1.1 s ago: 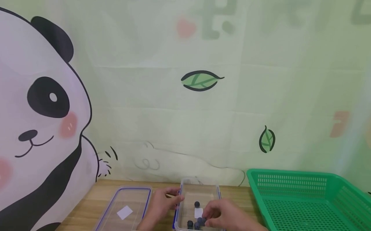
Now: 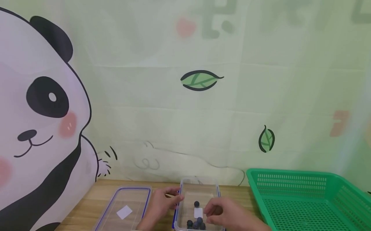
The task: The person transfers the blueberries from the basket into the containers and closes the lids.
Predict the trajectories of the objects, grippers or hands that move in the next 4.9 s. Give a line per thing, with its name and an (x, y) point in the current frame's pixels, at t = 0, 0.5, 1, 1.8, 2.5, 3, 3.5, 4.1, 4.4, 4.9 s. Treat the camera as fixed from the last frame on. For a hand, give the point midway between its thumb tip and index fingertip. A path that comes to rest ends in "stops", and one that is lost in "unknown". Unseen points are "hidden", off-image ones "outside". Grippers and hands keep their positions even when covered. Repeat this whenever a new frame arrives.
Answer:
dark blueberry: hidden hidden hidden hidden hidden hidden (264, 181) (247, 169) (232, 174) (212, 192)
right hand: (202, 209) (213, 192) (240, 168) (254, 175) (250, 188) (253, 191) (255, 175) (240, 164) (226, 170) (207, 185)

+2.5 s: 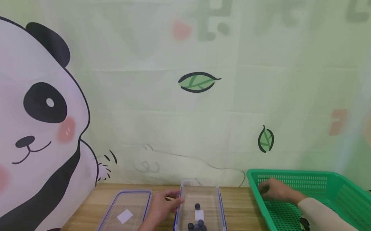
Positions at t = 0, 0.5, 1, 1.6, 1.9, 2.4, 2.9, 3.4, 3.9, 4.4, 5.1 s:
dark blueberry: hidden hidden (264, 181) (247, 169) (232, 175) (212, 194) (206, 214) (204, 225) (204, 228) (208, 229) outside
left hand: (181, 189) (181, 189) (181, 189) (180, 189) (180, 189) (180, 189) (181, 189) (180, 189) (180, 189) (181, 189) (174, 182)
right hand: (251, 189) (254, 192) (255, 175) (240, 165) (225, 171) (207, 187) (202, 205) (201, 216) (200, 217) unknown

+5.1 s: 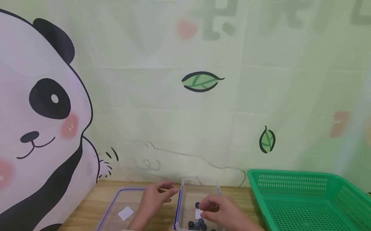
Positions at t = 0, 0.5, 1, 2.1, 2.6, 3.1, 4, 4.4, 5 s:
clear plastic lid with blue rim: (125, 213) (125, 213) (125, 213) (124, 215) (124, 214) (125, 196) (168, 183) (189, 175) (197, 168)
left hand: (175, 180) (152, 178) (127, 178) (113, 199) (114, 196) (112, 181) (149, 172) (168, 166) (175, 162)
right hand: (197, 205) (174, 194) (145, 200) (144, 206) (145, 207) (147, 190) (191, 171) (208, 170) (214, 164)

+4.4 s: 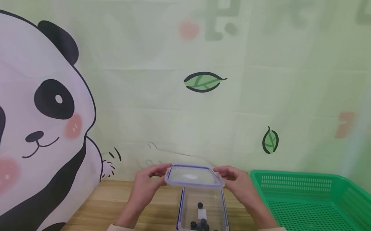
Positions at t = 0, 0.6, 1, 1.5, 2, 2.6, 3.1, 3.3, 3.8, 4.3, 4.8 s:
clear plastic lid with blue rim: (192, 176) (200, 168) (201, 174) (203, 188) (204, 195) (202, 196) stops
left hand: (171, 166) (178, 162) (181, 166) (184, 180) (186, 186) (185, 188) (183, 191) stops
right hand: (210, 170) (216, 165) (217, 171) (219, 185) (219, 194) (218, 195) (218, 197) (218, 197) (218, 196) stops

